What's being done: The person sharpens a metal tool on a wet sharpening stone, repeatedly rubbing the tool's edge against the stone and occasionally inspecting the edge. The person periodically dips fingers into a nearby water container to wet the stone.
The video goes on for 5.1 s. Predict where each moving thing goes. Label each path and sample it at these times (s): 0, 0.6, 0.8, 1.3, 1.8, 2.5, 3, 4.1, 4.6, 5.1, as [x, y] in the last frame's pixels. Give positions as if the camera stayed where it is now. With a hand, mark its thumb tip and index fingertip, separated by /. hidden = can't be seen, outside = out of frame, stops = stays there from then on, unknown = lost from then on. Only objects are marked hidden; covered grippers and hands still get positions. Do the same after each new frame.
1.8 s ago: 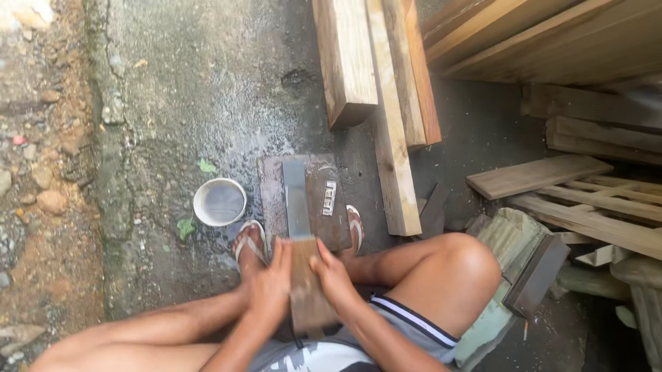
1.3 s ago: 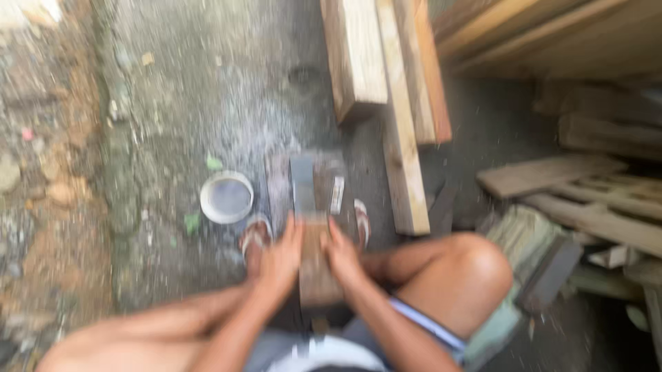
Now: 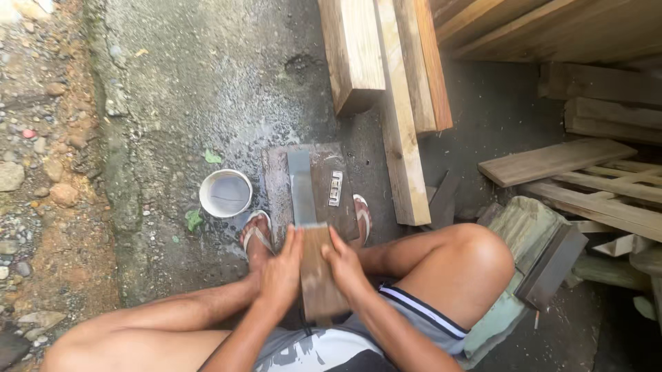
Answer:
wooden block holder with metal blade: [320, 271] [323, 273] [322, 268] [324, 248] [330, 291] [330, 275] [309, 251] [313, 282] [315, 260] [314, 273]
left hand: [284, 257]/[294, 219] [295, 258]/[300, 220] [297, 267]/[303, 232] [294, 247]/[301, 216] [305, 242]/[313, 208] [296, 248]/[306, 216] [287, 260]/[294, 228] [288, 239]/[286, 217] [283, 252]/[289, 223] [292, 246]/[293, 219]
right hand: [320, 236]/[326, 216] [327, 242]/[332, 223] [326, 247]/[332, 229] [331, 232]/[331, 216] [331, 242]/[336, 224] [329, 232]/[330, 215] [325, 241]/[324, 224] [313, 233]/[318, 211] [322, 240]/[325, 215] [318, 248]/[320, 227]

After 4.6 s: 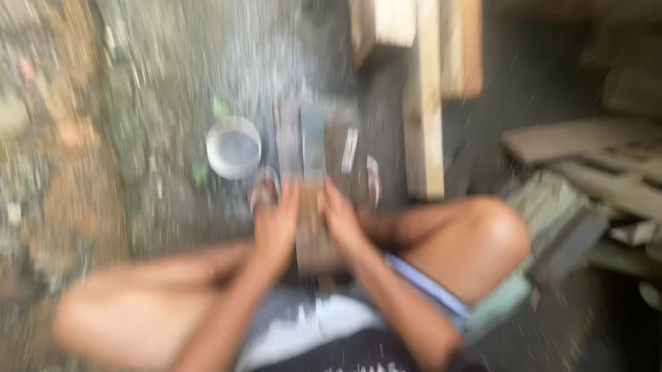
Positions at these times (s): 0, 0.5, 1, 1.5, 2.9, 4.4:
wooden block holder with metal blade: [313, 226] [313, 239] [315, 258] [311, 218] [312, 204] [396, 275]
left hand: [281, 218]/[286, 189] [291, 212]/[291, 185] [284, 222]/[287, 189] [289, 235]/[293, 208] [283, 228]/[290, 196] [352, 184]/[314, 180]
right hand: [321, 206]/[323, 182] [317, 215]/[319, 194] [312, 210]/[319, 184] [317, 224]/[320, 203] [318, 219]/[323, 198] [407, 270]/[426, 235]

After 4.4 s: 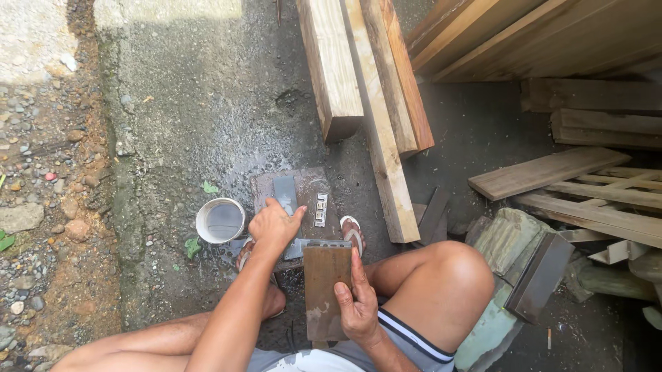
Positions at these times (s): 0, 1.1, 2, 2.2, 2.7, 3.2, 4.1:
wooden block holder with metal blade: [328, 290] [365, 278] [276, 276] [279, 273] [276, 271] [271, 245] [269, 275]
left hand: [298, 210]/[265, 210] [304, 229]/[311, 223] [208, 190]/[208, 192] [206, 191]/[204, 197] [241, 245]/[254, 235] [250, 253]/[257, 223] [243, 254]/[250, 225]
right hand: [339, 285]/[355, 250] [381, 267]/[399, 236] [278, 253]/[286, 233] [282, 252]/[290, 232] [280, 248]/[287, 228] [280, 245]/[288, 227] [274, 236]/[281, 219]

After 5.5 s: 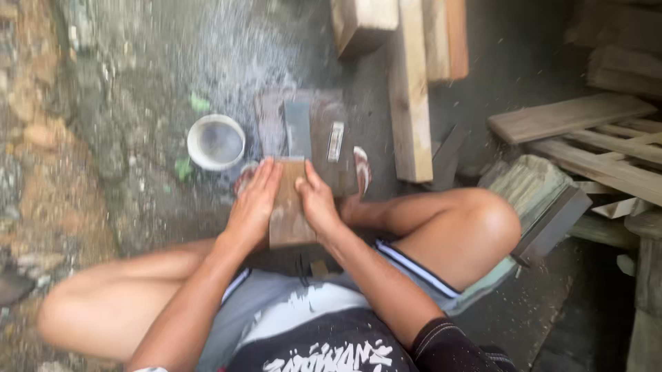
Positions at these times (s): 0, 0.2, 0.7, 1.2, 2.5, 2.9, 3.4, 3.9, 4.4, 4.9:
wooden block holder with metal blade: [291, 202] [307, 271] [295, 221] [310, 249] [303, 210] [301, 239] [298, 241] [305, 255] [296, 208] [315, 256]
left hand: [272, 230]/[278, 201] [270, 212]/[270, 183] [276, 235]/[283, 206] [286, 242]/[290, 210] [278, 221]/[286, 195] [272, 233]/[283, 206] [267, 228]/[274, 199] [277, 240]/[280, 208] [283, 214]/[281, 184] [287, 229]/[294, 198]
right hand: [305, 218]/[309, 198] [304, 217]/[309, 196] [306, 223]/[310, 203] [313, 212]/[316, 190] [316, 222]/[318, 199] [308, 228]/[312, 206] [303, 215]/[308, 193] [301, 203]/[306, 182] [310, 218]/[312, 198] [314, 201]/[319, 177]

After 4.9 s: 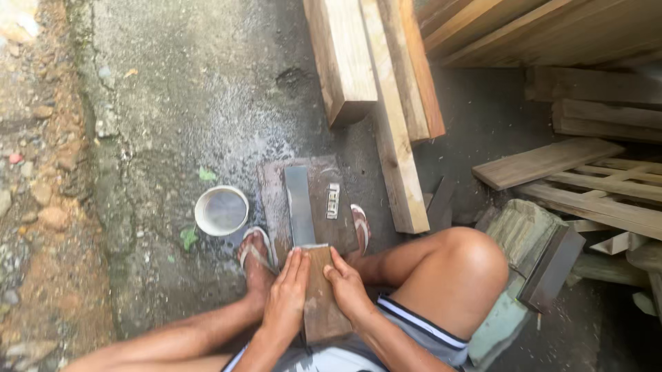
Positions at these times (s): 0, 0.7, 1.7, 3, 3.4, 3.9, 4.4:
wooden block holder with metal blade: [321, 293] [326, 280] [319, 283] [310, 245] [318, 288] [310, 270] [311, 319]
left hand: [294, 265]/[302, 235] [301, 271]/[313, 238] [293, 265]/[301, 236] [287, 275]/[293, 245] [297, 280]/[304, 249] [288, 266]/[294, 242] [279, 252]/[280, 235]
right hand: [321, 238]/[325, 216] [330, 242]/[334, 223] [323, 246]/[327, 225] [321, 247]/[328, 227] [318, 239]/[318, 221] [314, 255]/[314, 238] [311, 234]/[314, 216]

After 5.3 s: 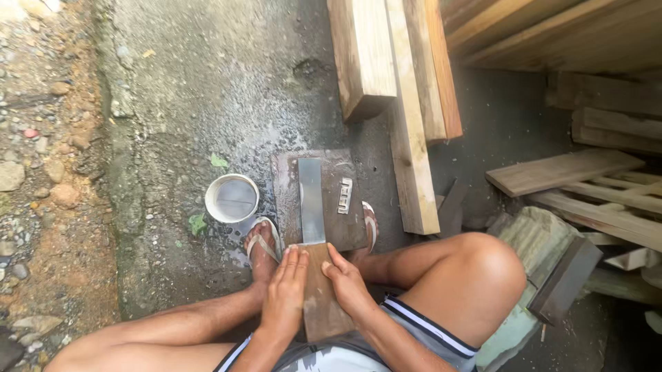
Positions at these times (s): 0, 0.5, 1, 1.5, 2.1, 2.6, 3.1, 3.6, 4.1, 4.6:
wooden block holder with metal blade: [322, 291] [325, 221] [329, 256] [328, 278] [333, 268] [325, 245] [327, 291] [319, 246] [324, 286] [325, 290]
left hand: [296, 246]/[301, 225] [298, 245]/[304, 220] [299, 234]/[307, 210] [303, 249]/[312, 222] [314, 245]/[321, 221] [304, 238]/[311, 216] [302, 241]/[313, 214] [300, 254]/[305, 230] [310, 230]/[318, 209] [304, 238]/[316, 219]
right hand: [321, 217]/[326, 197] [323, 241]/[327, 224] [326, 221]/[330, 203] [331, 224]/[335, 206] [333, 220]/[333, 201] [331, 242]/[332, 222] [329, 225]/[333, 203] [329, 253]/[331, 235] [331, 238]/[329, 217] [331, 229]/[330, 213]

